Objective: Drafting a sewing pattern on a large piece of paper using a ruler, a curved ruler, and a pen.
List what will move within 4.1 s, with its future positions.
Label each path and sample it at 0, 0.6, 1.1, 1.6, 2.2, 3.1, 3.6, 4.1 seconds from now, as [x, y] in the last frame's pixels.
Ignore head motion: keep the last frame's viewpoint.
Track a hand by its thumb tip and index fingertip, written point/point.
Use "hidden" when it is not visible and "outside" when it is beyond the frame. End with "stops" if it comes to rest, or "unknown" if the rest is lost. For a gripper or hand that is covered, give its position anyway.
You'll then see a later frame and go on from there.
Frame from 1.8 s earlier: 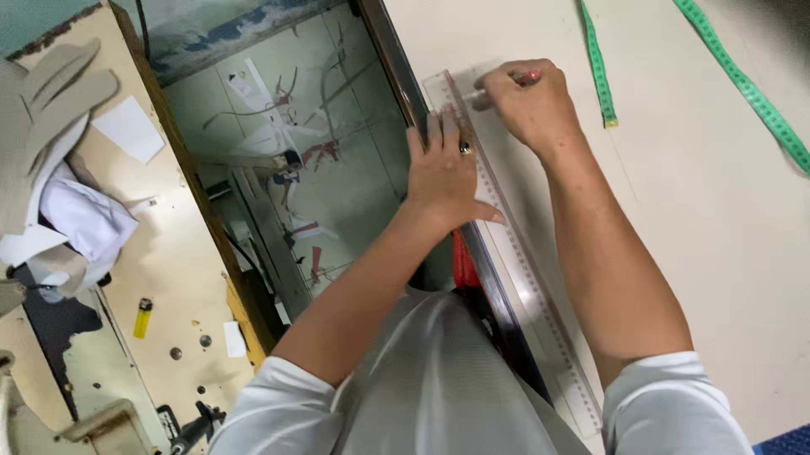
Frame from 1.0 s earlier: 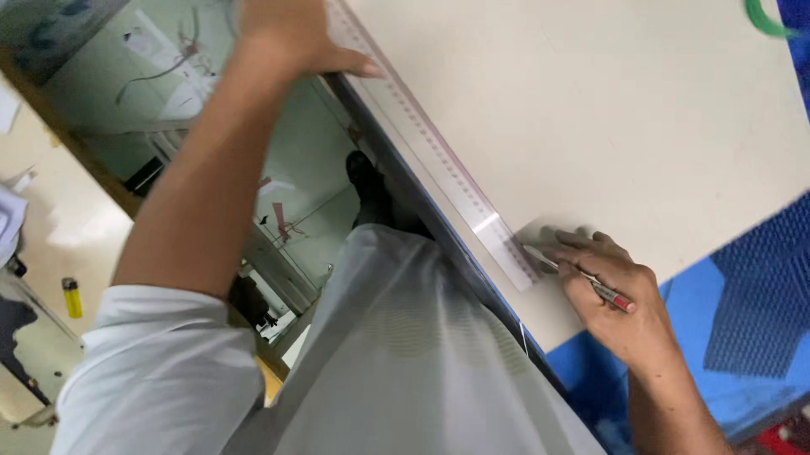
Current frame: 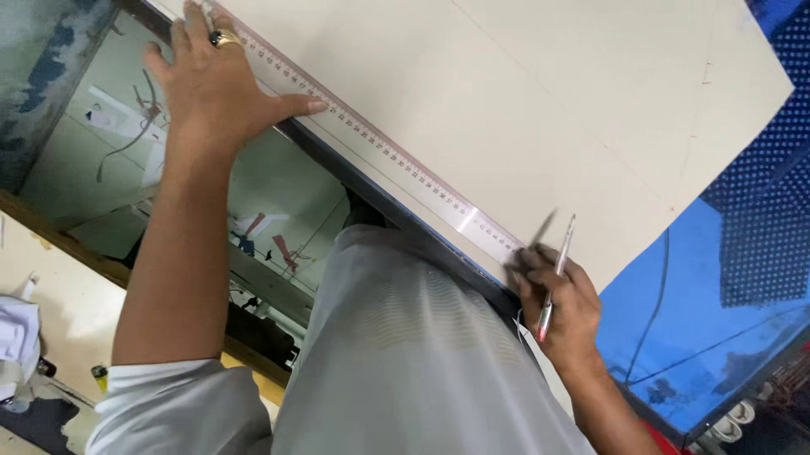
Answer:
clear straight ruler with red markings: [373, 145] [371, 142] [374, 138] [373, 138] [378, 139] [366, 120] [366, 118] [368, 134]
red and silver pen: [556, 278] [541, 286] [542, 287] [543, 288] [546, 289] [577, 279] [577, 279] [604, 265]
left hand: [320, 107]/[227, 18] [290, 64]/[214, 8] [292, 53]/outside [292, 58]/[224, 5] [315, 76]/[226, 1] [302, 68]/outside [304, 68]/outside [309, 70]/outside
right hand: [518, 274]/[533, 275] [509, 270]/[520, 264] [510, 272]/[520, 263] [512, 275]/[521, 264] [512, 282]/[521, 267] [516, 277]/[559, 285] [517, 277]/[559, 286] [564, 279]/[579, 254]

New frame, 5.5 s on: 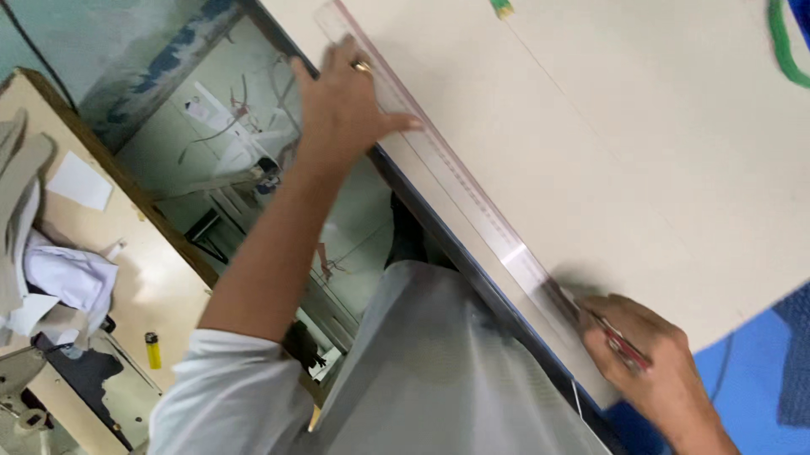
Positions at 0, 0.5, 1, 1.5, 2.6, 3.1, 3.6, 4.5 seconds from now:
clear straight ruler with red markings: [449, 171] [448, 172] [455, 194] [525, 177] [576, 54] [590, 41] [601, 37] [604, 38]
red and silver pen: [605, 329] [591, 321] [576, 313] [666, 316] [717, 192] [655, 197] [671, 181] [667, 173]
green measuring tape: [782, 44] [782, 44] outside outside outside stops
left hand: [420, 129]/[364, 83] [423, 112]/[351, 76] outside outside outside outside outside [473, 1]/outside
right hand: [591, 323]/[575, 308] [594, 331]/[595, 307] [545, 309]/[565, 308] [620, 304]/[651, 284] [671, 188]/[706, 158] [660, 175]/[717, 162] [679, 160]/[735, 150] [679, 149]/[729, 149]

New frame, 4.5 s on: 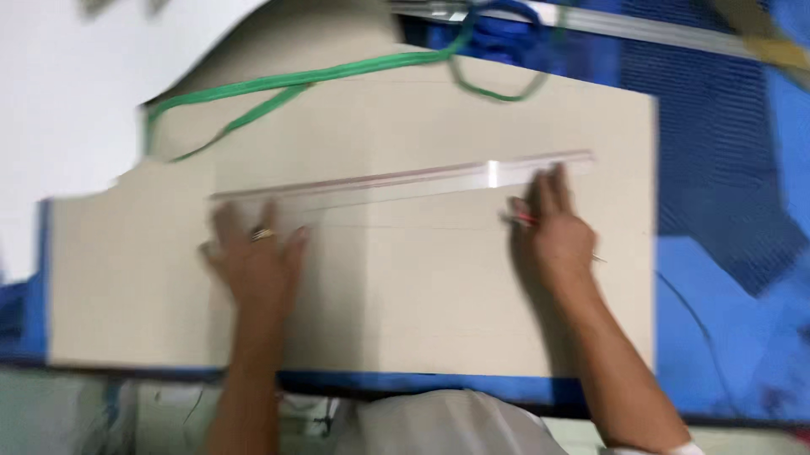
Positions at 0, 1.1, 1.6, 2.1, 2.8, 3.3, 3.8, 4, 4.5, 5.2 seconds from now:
clear straight ruler with red markings: [408, 185] [406, 187] [386, 192] [389, 189] [404, 187] [407, 188] [414, 167] [417, 148] [422, 147] [405, 143]
red and silver pen: [526, 221] [543, 206] [261, 156] [240, 166] [608, 129] [665, 127] [566, 186] [564, 183] [574, 186] [566, 198]
left hand: [308, 230]/[271, 200] [344, 235]/[306, 194] [334, 237]/[303, 201] [335, 238]/[307, 201] [345, 237]/[306, 198] [343, 234]/[309, 198] [310, 195]/[275, 168] [294, 157]/[268, 134] [292, 142]/[278, 133] [296, 135]/[275, 132]
right hand: [518, 205]/[544, 177] [534, 196]/[547, 181] [233, 166]/[237, 158] [224, 183]/[222, 177] [572, 144]/[571, 142] [627, 138]/[622, 135] [537, 184]/[549, 167] [534, 188]/[547, 168] [542, 188]/[557, 172] [540, 191]/[560, 180]

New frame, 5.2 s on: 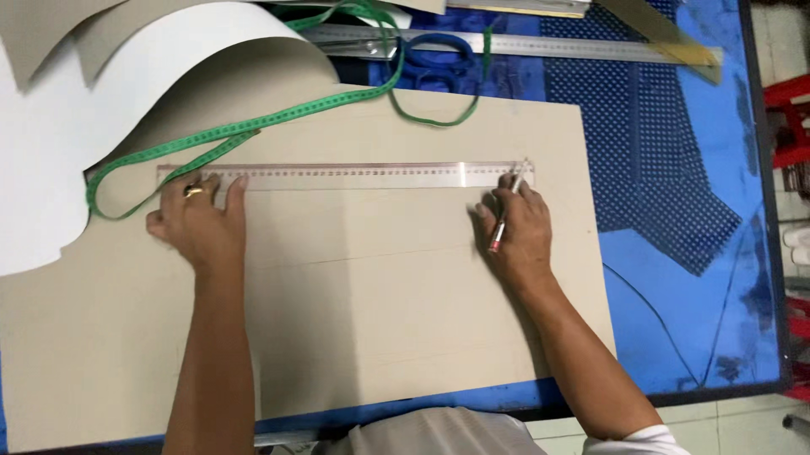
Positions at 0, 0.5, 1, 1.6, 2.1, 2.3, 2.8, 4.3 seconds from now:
clear straight ruler with red markings: [348, 177] [351, 175] [351, 167] [360, 174] [326, 180] [333, 181] [341, 183] [358, 168]
red and silver pen: [505, 210] [513, 209] [511, 211] [276, 146] [186, 133] [162, 125] [179, 130] [567, 133]
green measuring tape: [304, 110] [304, 110] [304, 110] [304, 110] [295, 108] [279, 103] [296, 91] [296, 91]
left hand: [239, 180]/[217, 181] [247, 176]/[226, 180] [255, 175]/[216, 178] [258, 185]/[214, 176] [253, 193]/[213, 186] [248, 192]/[203, 183] [248, 190]/[201, 183] [254, 176]/[213, 175]
right hand: [481, 206]/[497, 194] [493, 202]/[506, 186] [488, 194]/[498, 189] [249, 147]/[248, 145] [154, 144]/[153, 145] [136, 139]/[134, 141] [153, 146]/[148, 146] [539, 129]/[549, 140]

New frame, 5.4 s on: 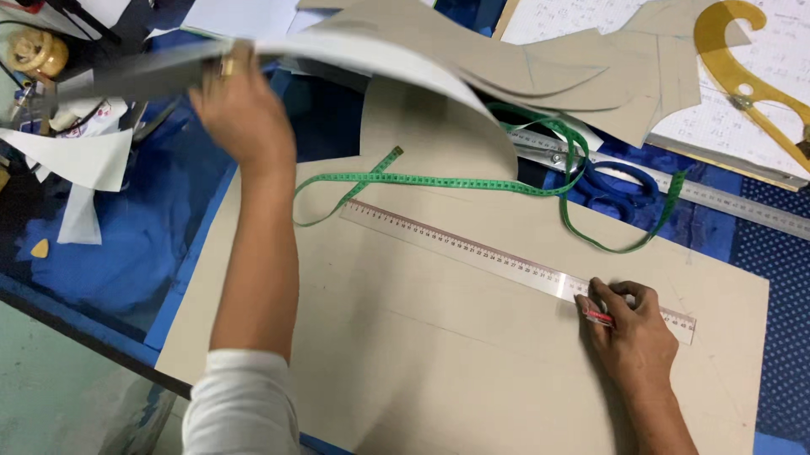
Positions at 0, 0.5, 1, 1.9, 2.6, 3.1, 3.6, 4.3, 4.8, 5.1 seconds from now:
clear straight ruler with red markings: [509, 265] [508, 262] [506, 264] [500, 303] [500, 303] [500, 303] [500, 303] [478, 318] [416, 252] [443, 273]
red and silver pen: [600, 317] [597, 320] [602, 321] [632, 399] [634, 433] [636, 434] [636, 398] [651, 364] outside outside
green measuring tape: [487, 185] [487, 185] [487, 185] [487, 185] [486, 208] [531, 198] [564, 242] stops
large beige pattern paper with white back: [456, 329] hidden hidden [448, 336] [432, 351] stops
right hand: [583, 306]/[594, 285] [579, 307]/[591, 283] [582, 308]/[594, 283] [626, 375]/[644, 369] [630, 405]/[646, 410] [636, 409]/[652, 406] [635, 405]/[653, 374] [636, 384]/[640, 365] outside/[668, 450] outside/[605, 444]

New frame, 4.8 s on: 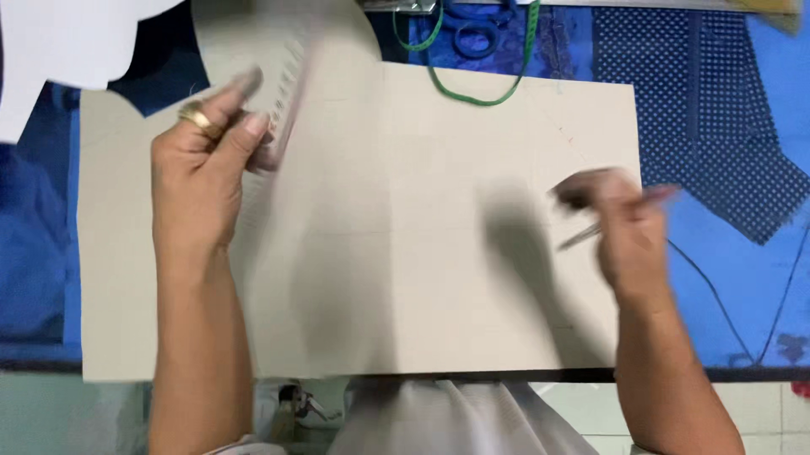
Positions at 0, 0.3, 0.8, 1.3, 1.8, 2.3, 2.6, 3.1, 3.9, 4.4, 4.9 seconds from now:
clear straight ruler with red markings: [281, 120] [334, 149] [350, 139] [344, 141] [340, 136] [341, 139] [342, 139] [344, 147] [354, 232] [351, 229] [357, 202]
red and silver pen: [618, 219] [548, 265] [412, 307] [370, 260] [446, 202] [468, 181] [467, 185] [468, 210] [490, 302] [466, 284] [492, 347]
left hand: [263, 120]/[249, 74] [348, 152]/[354, 125] [366, 146]/[371, 123] [363, 146]/[372, 125] [360, 144]/[371, 125] [358, 144]/[369, 125] [359, 143]/[369, 125] [352, 156]/[364, 134] [362, 239]/[372, 215] [359, 235]/[370, 213] [348, 203]/[352, 175]
right hand: [598, 187]/[554, 206] [537, 233]/[516, 237] [386, 281]/[390, 269] [345, 240]/[351, 225] [427, 180]/[432, 172] [449, 157]/[447, 152] [449, 158]/[447, 154] [454, 186]/[455, 174] [482, 268]/[487, 247] [450, 251]/[449, 250] [471, 292]/[476, 282]

